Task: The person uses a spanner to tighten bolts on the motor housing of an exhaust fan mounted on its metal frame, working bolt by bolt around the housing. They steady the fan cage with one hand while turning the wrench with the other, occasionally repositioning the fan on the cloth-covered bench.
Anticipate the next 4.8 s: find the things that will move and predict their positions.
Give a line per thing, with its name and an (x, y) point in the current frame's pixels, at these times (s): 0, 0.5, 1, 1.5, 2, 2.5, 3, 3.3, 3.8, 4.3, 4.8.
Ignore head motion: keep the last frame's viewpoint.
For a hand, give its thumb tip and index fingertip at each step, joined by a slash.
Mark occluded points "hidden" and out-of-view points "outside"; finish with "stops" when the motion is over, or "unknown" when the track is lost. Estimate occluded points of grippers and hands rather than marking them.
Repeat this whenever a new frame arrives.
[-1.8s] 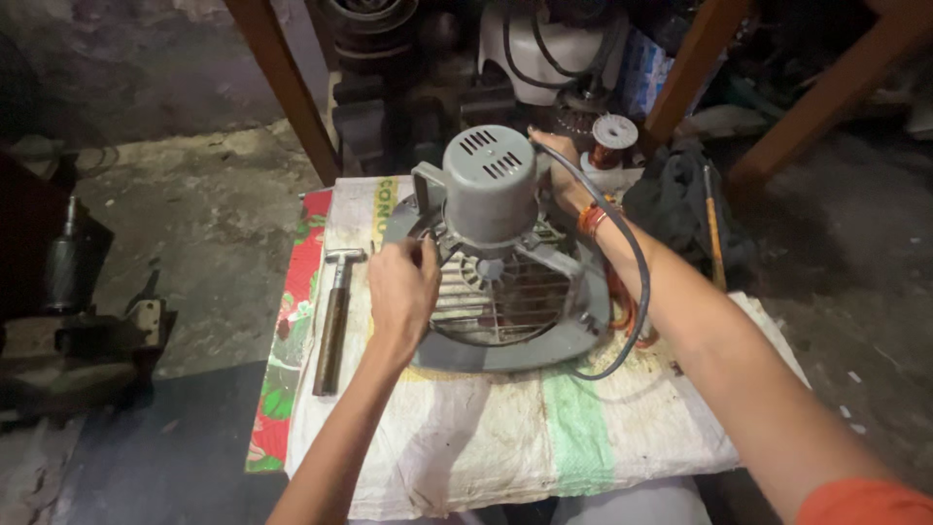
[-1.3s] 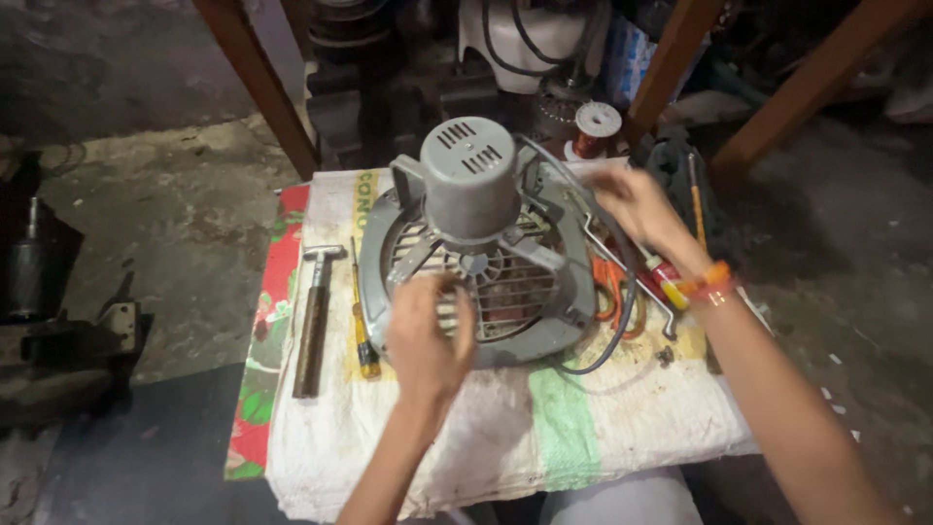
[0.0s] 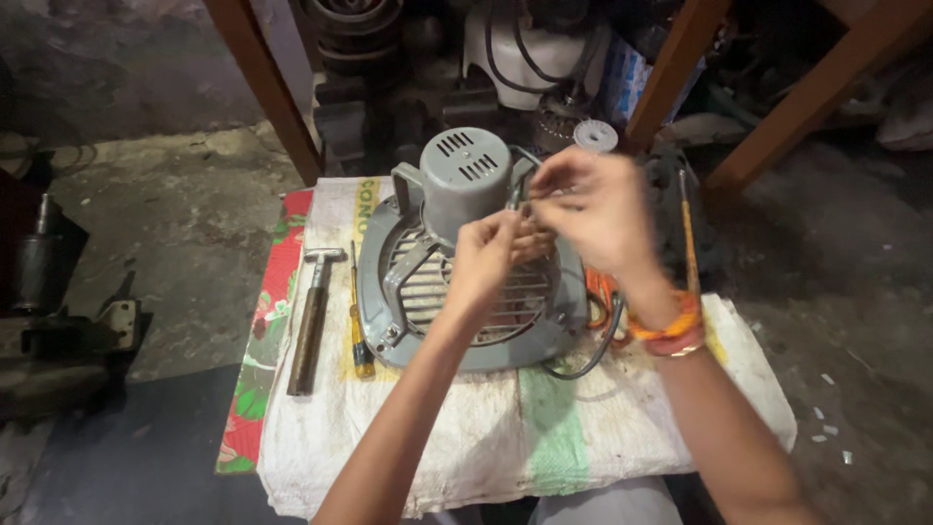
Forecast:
small metal bolt: (525, 211) (506, 232) (497, 239) (496, 237) (496, 240) (492, 241) (498, 269) (492, 274) stops
small metal nut: hidden hidden hidden hidden hidden hidden (505, 268) (504, 273) (505, 270) (516, 266) (595, 239)
left hand: (515, 211)/(538, 225) (501, 232)/(519, 228) (488, 237)/(504, 246) (491, 235)/(498, 248) (487, 249)/(486, 260) (483, 240)/(486, 257) (495, 275)/(493, 255) (486, 268)/(494, 275) (484, 265)/(491, 270) (474, 271)/(484, 281) (603, 418)/(615, 405)
right hand: (541, 200)/(540, 184) (523, 233)/(515, 223) (515, 253)/(511, 241) (514, 255)/(509, 235) (513, 251)/(510, 236) (511, 256)/(507, 244) (518, 274)/(512, 257) (511, 279)/(507, 264) (513, 278)/(509, 261) (525, 273)/(520, 257) (602, 251)/(599, 234)

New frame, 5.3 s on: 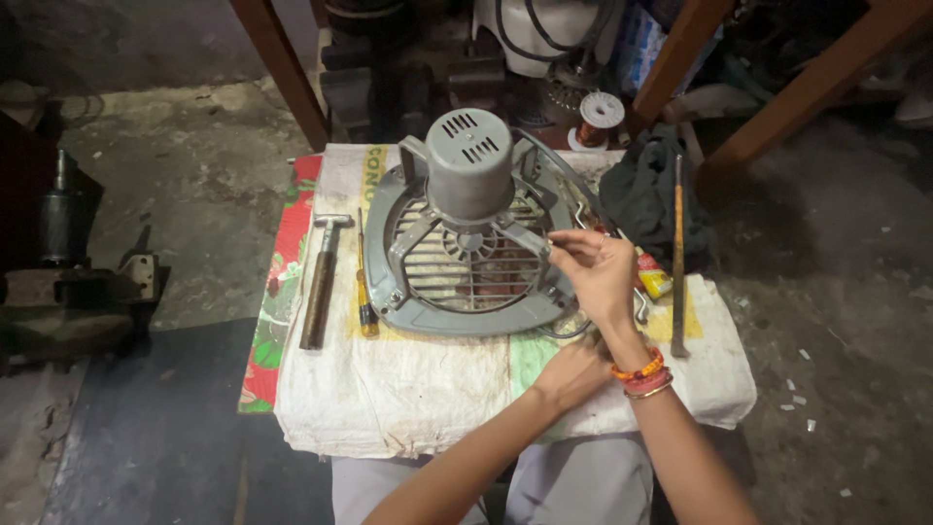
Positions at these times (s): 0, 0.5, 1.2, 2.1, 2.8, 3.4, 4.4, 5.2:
small metal bolt: (483, 257) (487, 260) (493, 226) (497, 250) (504, 229) hidden hidden (502, 224)
small metal nut: (550, 241) (525, 256) hidden hidden hidden hidden hidden (503, 220)
left hand: (603, 366)/(609, 349) (482, 276)/(484, 262) (487, 225)/(486, 238) (494, 258)/(506, 254) (499, 233)/(503, 234) (490, 223)/(500, 235) (481, 225)/(494, 235) (475, 219)/(495, 223)
right hand: (552, 252)/(550, 235) (528, 263)/(530, 251) (622, 328)/(620, 314) (508, 255)/(504, 245) (518, 221)/(510, 219) (517, 220)/(507, 219) (636, 291)/(633, 279) (512, 226)/(500, 211)

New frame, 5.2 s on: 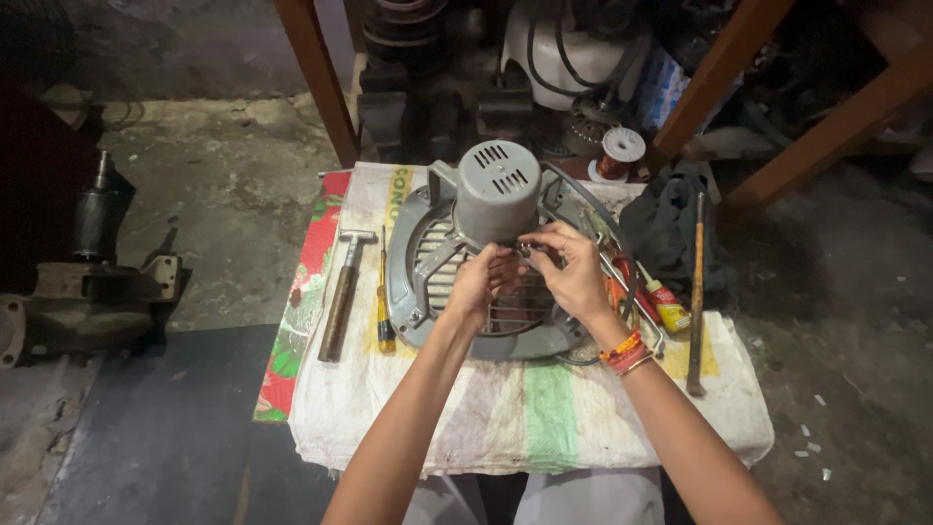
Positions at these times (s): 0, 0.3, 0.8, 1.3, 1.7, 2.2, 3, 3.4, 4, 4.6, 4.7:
right hand: (534, 254)/(523, 239) (526, 250)/(525, 243) (524, 249)/(527, 242) (529, 256)/(528, 240) (530, 248)/(527, 239) (527, 249)/(529, 239) (527, 262)/(539, 231) (524, 263)/(534, 236) (524, 265)/(527, 241) (528, 263)/(543, 233) (525, 264)/(528, 241)

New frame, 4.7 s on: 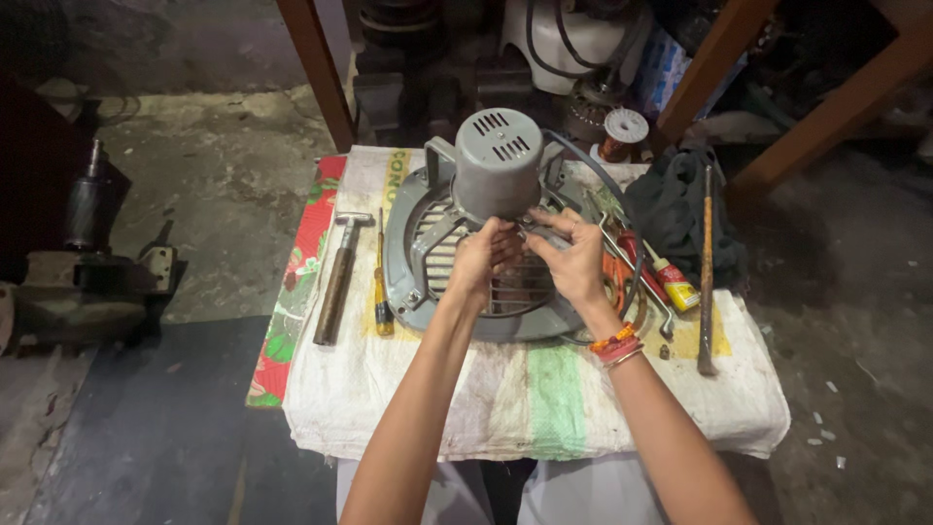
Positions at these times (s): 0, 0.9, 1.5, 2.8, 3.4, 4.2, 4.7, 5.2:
silver offset ring spanner: (640, 279) (640, 279) (640, 279) (640, 279) (640, 279) (640, 279) (679, 234) (656, 229)
right hand: (527, 238)/(530, 214) (527, 235)/(533, 228) (527, 241)/(532, 215) (527, 235)/(547, 229) (529, 241)/(532, 215) (661, 236)/(652, 222) (682, 219)/(677, 209) (603, 229)/(589, 211)

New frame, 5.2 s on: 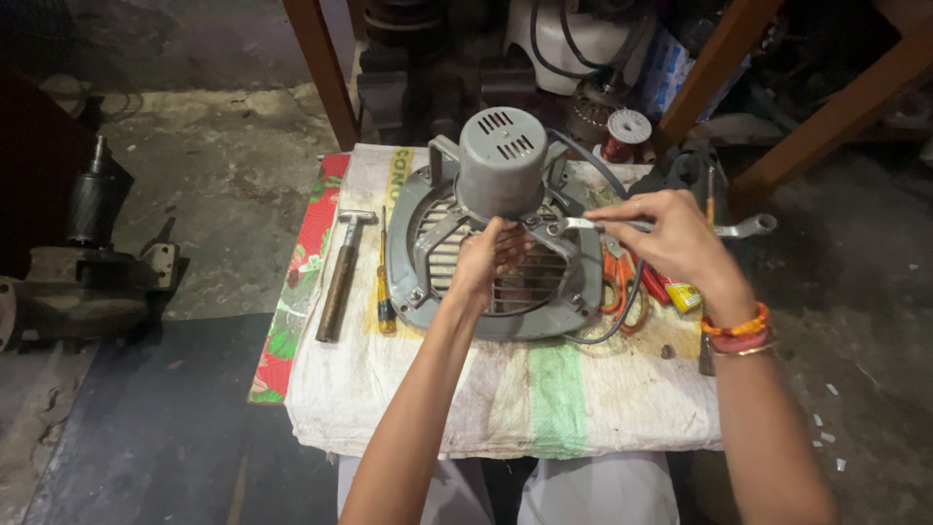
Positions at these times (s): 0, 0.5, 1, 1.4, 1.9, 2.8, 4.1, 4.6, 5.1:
silver offset ring spanner: (659, 227) (635, 199) (621, 175) (623, 175) (635, 243) (627, 186) (610, 170) (634, 227) (641, 185)
right hand: (605, 228)/(593, 210) (584, 209)/(571, 193) (582, 195)/(563, 186) (577, 198)/(559, 191) (572, 230)/(562, 222) (576, 204)/(561, 198) (577, 191)/(564, 189) (575, 220)/(568, 214) (579, 198)/(566, 185)

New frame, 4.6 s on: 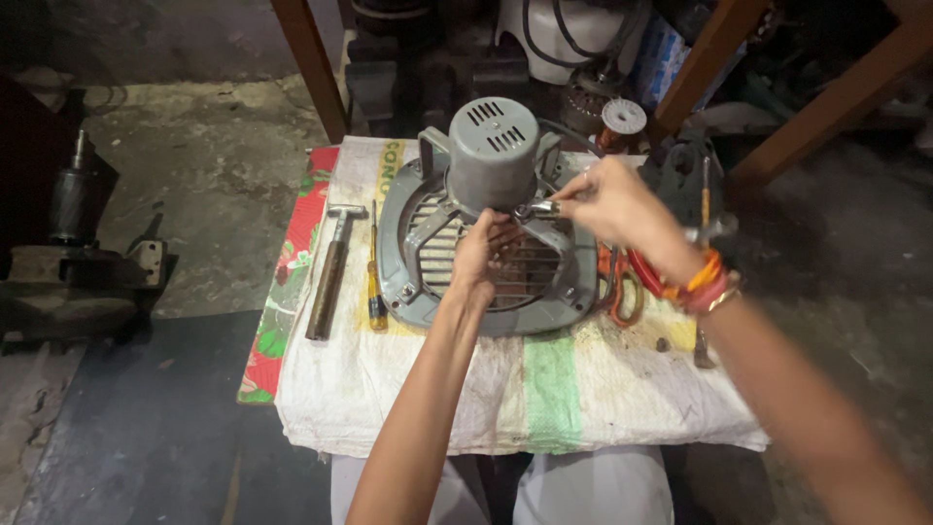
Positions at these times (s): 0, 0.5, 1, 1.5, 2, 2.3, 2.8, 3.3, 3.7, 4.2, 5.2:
silver offset ring spanner: (627, 220) (636, 176) (589, 157) (624, 241) (638, 166) (635, 148) (621, 168) (630, 164) (627, 185) (634, 213) (631, 202)
right hand: (568, 213)/(561, 207) (572, 191)/(558, 177) (560, 180)/(555, 184) (571, 224)/(565, 215) (639, 133)/(628, 119) (677, 124)/(692, 112) (697, 128)/(677, 142) (699, 118)/(685, 177) (678, 148)/(630, 188) (568, 228)/(551, 211) (571, 197)/(560, 191)

